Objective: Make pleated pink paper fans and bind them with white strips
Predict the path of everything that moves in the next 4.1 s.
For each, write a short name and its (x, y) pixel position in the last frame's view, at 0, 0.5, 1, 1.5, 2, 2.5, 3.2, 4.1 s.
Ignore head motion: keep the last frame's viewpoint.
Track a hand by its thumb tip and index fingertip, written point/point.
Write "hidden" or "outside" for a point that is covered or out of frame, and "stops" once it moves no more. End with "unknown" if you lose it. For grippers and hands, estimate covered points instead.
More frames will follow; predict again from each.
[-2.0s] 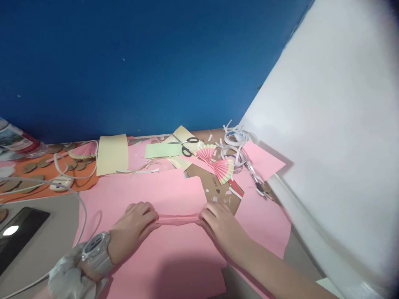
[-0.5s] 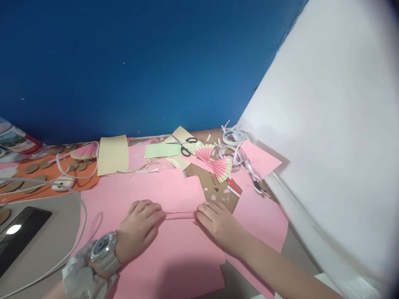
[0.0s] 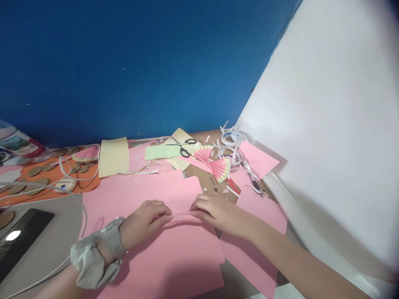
left hand: (173, 214)/(170, 222) (174, 215)/(172, 220) (173, 215)/(170, 217) (153, 218)/(156, 221) (176, 212)/(176, 215) (158, 215)/(159, 216) (141, 227)/(158, 221) (176, 216)/(174, 219)
right hand: (193, 212)/(194, 217) (182, 216)/(188, 219) (186, 213)/(186, 215) (198, 212)/(200, 213) (187, 212)/(186, 213) (204, 210)/(199, 212) (212, 216)/(202, 215) (191, 224)/(192, 208)

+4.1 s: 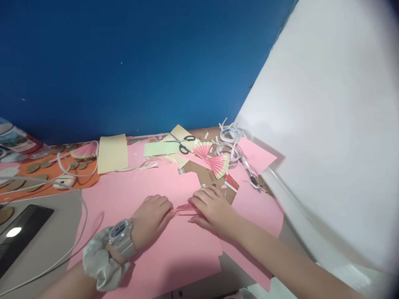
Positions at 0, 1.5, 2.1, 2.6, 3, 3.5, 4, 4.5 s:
pleated pink paper with yellow-green ends: (184, 209) (185, 196) (183, 195) (183, 197) (184, 196) (188, 188) (183, 200) (174, 206)
left hand: (175, 211)/(173, 214) (179, 185)/(187, 183) (170, 179)/(174, 180) (168, 176)/(168, 181) (168, 178)/(168, 181) (155, 169)/(168, 167) (165, 211)/(168, 197) (165, 206)/(168, 209)
right hand: (190, 218)/(191, 204) (181, 191)/(182, 199) (183, 192)/(186, 201) (183, 194)/(186, 201) (184, 193)/(186, 201) (192, 188)/(190, 193) (190, 198)/(188, 201) (177, 209)/(173, 211)

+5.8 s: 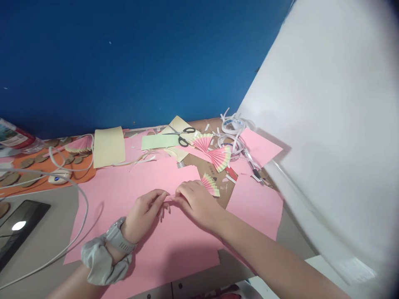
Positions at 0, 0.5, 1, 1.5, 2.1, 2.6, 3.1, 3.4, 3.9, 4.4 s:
pleated pink paper with yellow-green ends: (183, 194) (182, 196) (182, 196) (182, 196) (179, 193) (172, 204) (172, 207) (171, 210) (172, 207) (175, 197)
left hand: (167, 194)/(171, 201) (166, 197)/(172, 202) (168, 197)/(173, 198) (168, 196)/(169, 203) (163, 195)/(161, 187) (164, 198)/(161, 203) (157, 191)/(158, 201) (157, 190)/(157, 202) (153, 188)/(161, 199) (138, 182)/(151, 181)
right hand: (173, 197)/(179, 201) (174, 196)/(179, 201) (175, 195)/(182, 200) (176, 196)/(183, 200) (179, 195)/(183, 198) (170, 206)/(173, 208) (173, 207)/(175, 214) (173, 209)/(175, 217) (174, 207)/(179, 213) (181, 195)/(183, 204)

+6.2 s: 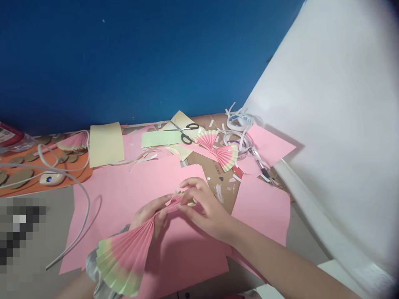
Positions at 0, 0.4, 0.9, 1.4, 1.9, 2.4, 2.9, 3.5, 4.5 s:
pleated pink paper with yellow-green ends: (150, 224) (143, 219) (139, 224) (143, 223) (143, 221) (132, 224) (130, 225) (132, 221) (163, 199)
right hand: (181, 207)/(184, 209) (179, 204)/(184, 207) (175, 216)/(180, 216) (175, 232)/(175, 235) (178, 209)/(183, 214) (174, 218)/(178, 220) (175, 218)/(180, 225) (175, 216)/(183, 221) (183, 199)/(191, 208)

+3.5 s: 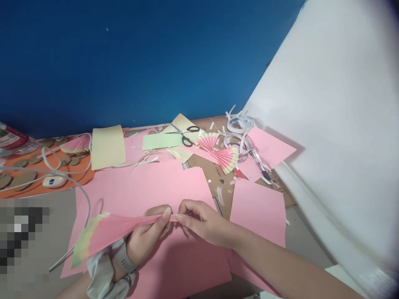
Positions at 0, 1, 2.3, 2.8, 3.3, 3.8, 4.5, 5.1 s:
pleated pink paper with yellow-green ends: (133, 223) (163, 202) (177, 223) (179, 213) (182, 209) (172, 217) (170, 223) (176, 226)
left hand: (170, 207)/(165, 231) (140, 186)/(152, 193) (162, 204)/(165, 212) (150, 194)/(161, 198) (166, 204)/(176, 200) (162, 221)/(167, 216) (150, 230)/(157, 232) (170, 241)/(162, 231)
right hand: (175, 218)/(184, 223) (184, 201)/(192, 210) (172, 218)/(179, 229) (180, 214)/(181, 219) (180, 212)/(178, 211) (174, 230)/(172, 213) (189, 221)/(186, 224) (182, 223)/(183, 226)

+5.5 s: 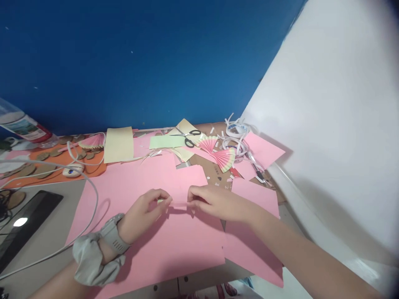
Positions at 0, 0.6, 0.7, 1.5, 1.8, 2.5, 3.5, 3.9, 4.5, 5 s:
pleated pink paper with yellow-green ends: (183, 204) (198, 199) (199, 203) (195, 209) (195, 210) (195, 216) (202, 217) (198, 220) (200, 215) (200, 216)
left hand: (172, 200)/(171, 207) (184, 182)/(182, 175) (187, 186)/(184, 180) (184, 187)/(180, 188) (180, 184)/(177, 190) (177, 184)/(178, 193) (179, 184)/(179, 193) (182, 186)/(179, 182) (181, 185)/(176, 176) (174, 180)/(178, 176)
right hand: (192, 201)/(194, 210) (183, 186)/(187, 193) (182, 188)/(187, 194) (181, 193)/(184, 201) (178, 193)/(183, 202) (178, 196)/(186, 204) (178, 197)/(181, 206) (176, 203)/(180, 208) (179, 196)/(186, 206) (180, 198)/(187, 209)

